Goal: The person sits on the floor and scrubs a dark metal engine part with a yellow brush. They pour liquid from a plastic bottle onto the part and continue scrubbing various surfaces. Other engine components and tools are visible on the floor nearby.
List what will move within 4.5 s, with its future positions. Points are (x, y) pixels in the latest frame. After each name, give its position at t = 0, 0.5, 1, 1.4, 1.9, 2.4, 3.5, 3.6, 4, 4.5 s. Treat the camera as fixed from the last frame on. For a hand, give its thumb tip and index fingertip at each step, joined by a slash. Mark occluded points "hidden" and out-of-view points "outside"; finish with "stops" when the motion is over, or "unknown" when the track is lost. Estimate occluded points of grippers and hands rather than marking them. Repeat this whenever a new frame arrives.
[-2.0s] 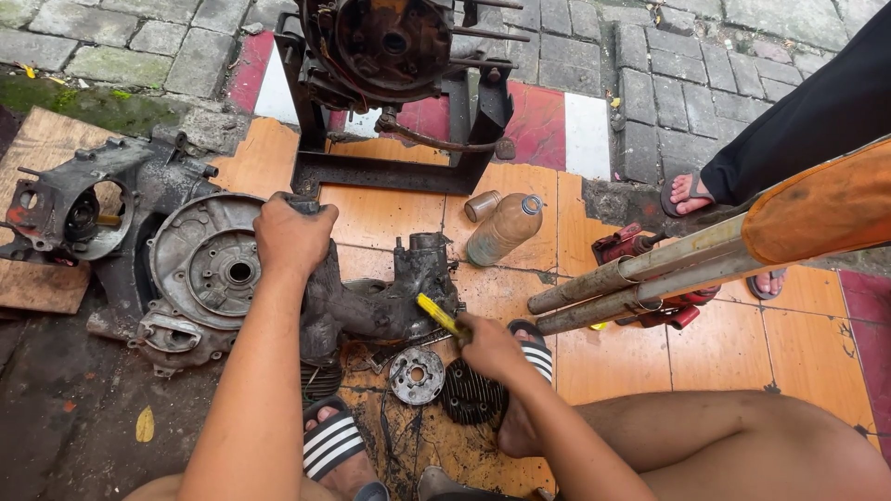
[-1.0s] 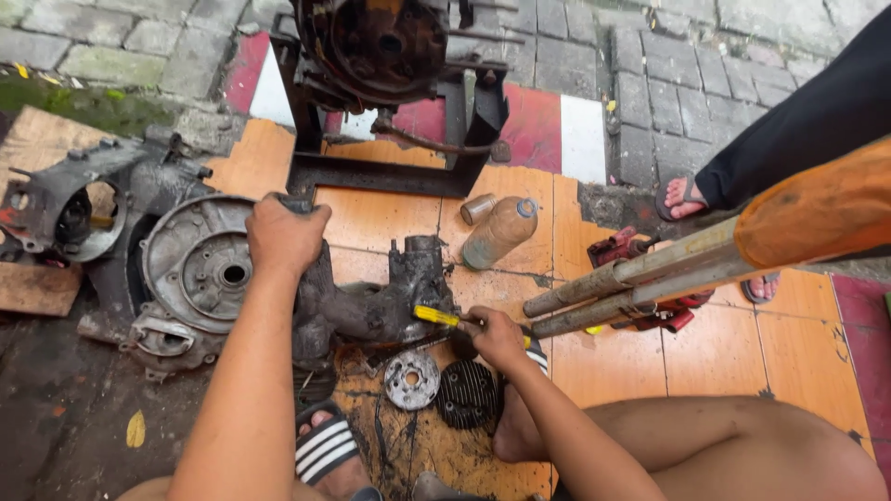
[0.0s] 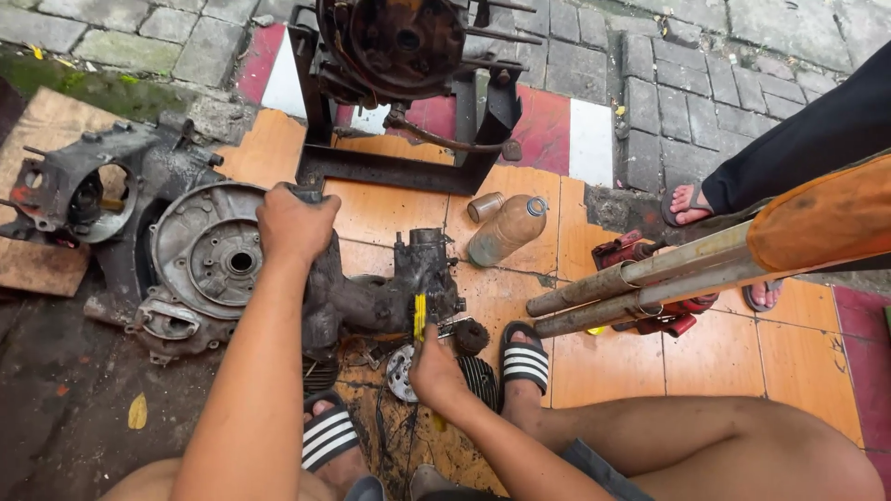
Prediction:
yellow brush: (419, 331) (424, 322) (417, 329) (421, 324) (410, 330) (419, 317) (408, 350) (408, 343) (408, 362) (415, 344)
right hand: (421, 354)/(424, 333) (429, 366)/(432, 321) (433, 381)/(424, 336) (442, 366)/(428, 335) (422, 386)/(411, 340) (425, 361)/(425, 331) (399, 370)/(407, 350) (401, 355)/(406, 349) (400, 384)/(418, 360) (411, 356)/(414, 351)

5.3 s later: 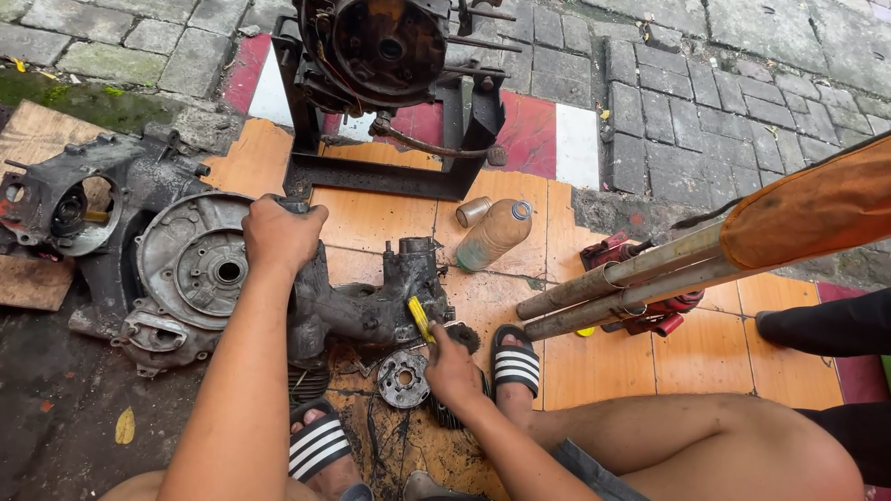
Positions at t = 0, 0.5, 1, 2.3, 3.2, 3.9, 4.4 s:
yellow brush: (425, 328) (451, 327) (436, 327) (447, 318) (419, 331) (418, 333) (432, 326)
left hand: (313, 214)/(292, 218) (316, 212)/(293, 215) (318, 212)/(293, 216) (324, 210)/(301, 212) (347, 199)/(314, 203) (345, 202)/(313, 204) (338, 207)/(313, 207)
right hand: (433, 351)/(423, 336) (459, 337)/(455, 325) (438, 337)/(440, 333) (449, 319)/(459, 318) (420, 333)/(431, 331) (415, 336)/(427, 331) (436, 329)/(447, 324)

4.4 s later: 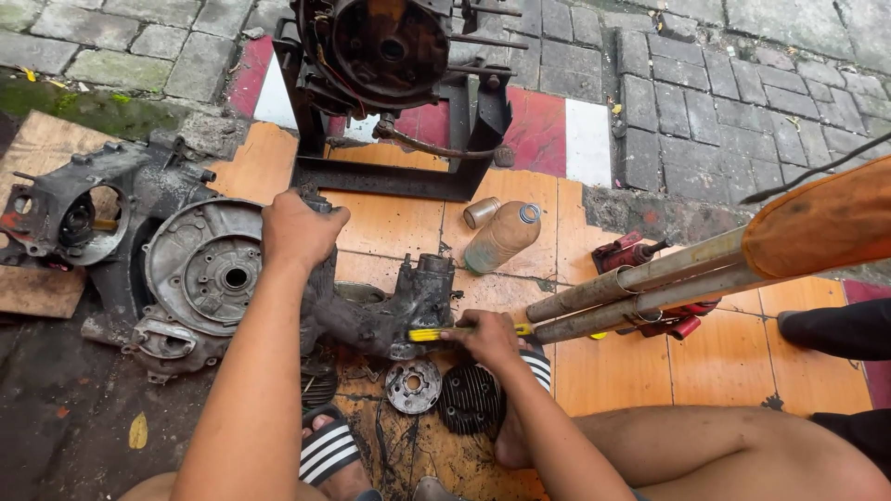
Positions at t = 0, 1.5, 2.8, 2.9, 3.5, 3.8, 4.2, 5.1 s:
left hand: (339, 215)/(314, 216) (344, 214)/(317, 216) (318, 218)/(293, 222) (323, 216)/(298, 220) (319, 218)/(297, 221) stops
right hand: (442, 337)/(454, 331) (428, 340)/(443, 336) (447, 334)/(452, 330) (427, 338)/(433, 331) (439, 336)/(448, 334) (449, 334)/(459, 332) (439, 338)/(444, 349) (453, 340)/(470, 345)

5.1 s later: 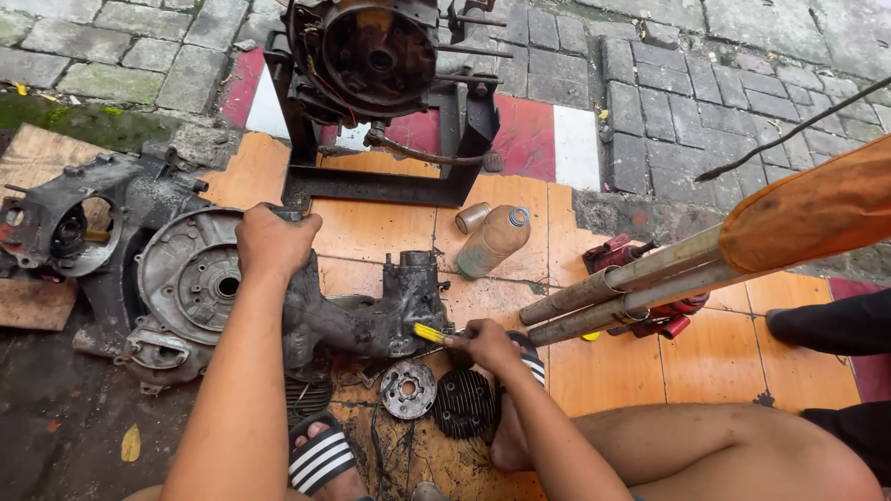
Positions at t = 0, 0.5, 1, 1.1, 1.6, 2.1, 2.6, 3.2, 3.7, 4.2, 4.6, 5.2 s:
yellow brush: (440, 338) (443, 319) (417, 327) (411, 330) (420, 301) (405, 292) (406, 285) (407, 292) (405, 297) (393, 278) (385, 276) (394, 278)
right hand: (446, 342)/(463, 347) (450, 320)/(445, 328) (406, 349)/(408, 334) (401, 355)/(400, 341) (411, 337)/(417, 313) (409, 328)/(407, 300) (417, 314)/(408, 291) (415, 321)/(409, 300) (416, 323)/(408, 303) (417, 291)/(405, 295) (407, 285)/(410, 295) (416, 278)/(422, 291)

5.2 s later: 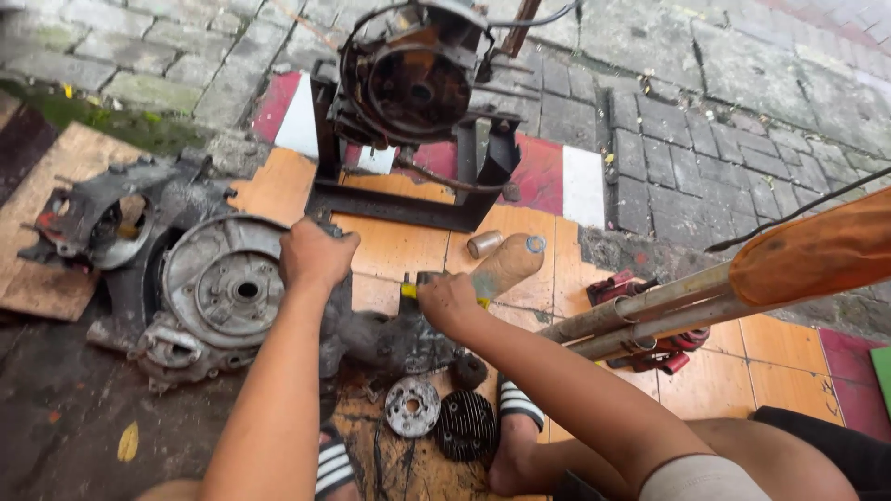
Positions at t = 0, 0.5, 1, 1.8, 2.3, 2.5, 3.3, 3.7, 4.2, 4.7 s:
yellow brush: (414, 291) (406, 291) (399, 317) (403, 322) (414, 332) (412, 350) (394, 381) (387, 372) (399, 361) (386, 349)
dark greasy engine crankcase half: (372, 340) (376, 343) (377, 344) (380, 341) (383, 354) (384, 363) (395, 366) (405, 355) (399, 351) (401, 346)
left hand: (349, 240)/(327, 240) (368, 241)/(336, 238) (370, 242)/(338, 239) (373, 244)/(347, 240) (373, 253)/(350, 251) (368, 272)/(349, 270) (369, 323)/(356, 323) (381, 296)/(363, 310) (377, 291)/(363, 301) (373, 277)/(363, 289)
right hand: (435, 293)/(440, 305) (426, 311)/(428, 318) (414, 332)/(413, 333) (418, 344)/(421, 342) (426, 359)/(429, 352) (422, 372)/(419, 370) (414, 399)/(400, 394) (402, 393)/(391, 396) (413, 378)/(406, 378) (400, 356)/(386, 361)

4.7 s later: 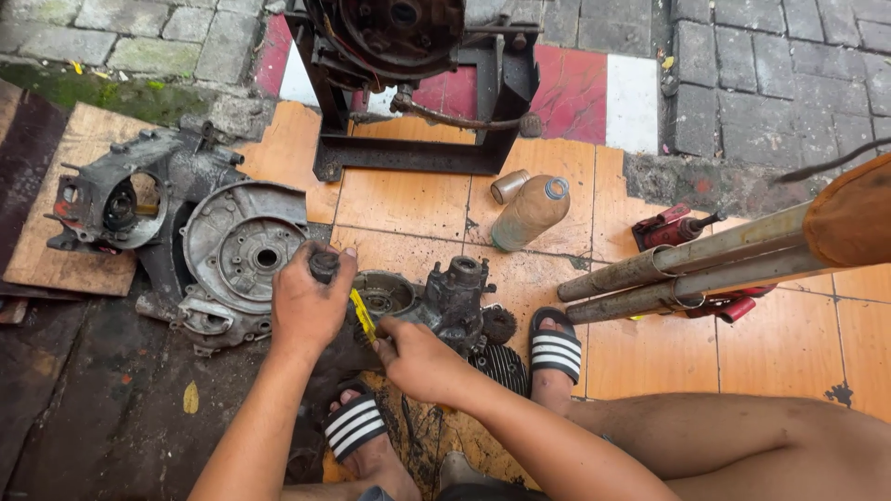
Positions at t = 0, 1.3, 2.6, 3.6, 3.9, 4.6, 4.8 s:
yellow brush: (369, 327) (386, 332) (401, 334) (401, 333) (410, 332) (400, 328) (370, 335)
left hand: (346, 251)/(341, 263) (296, 245)/(345, 266) (341, 267)/(345, 283) (341, 265)/(345, 281) (340, 265)/(344, 281) (343, 255)/(342, 269) (344, 254)/(344, 268)
right hand: (382, 336)/(373, 338) (393, 352)/(388, 353) (417, 356)/(410, 351) (419, 349)/(412, 346) (434, 358)/(432, 361) (438, 360)/(406, 346) (389, 359)/(373, 336)

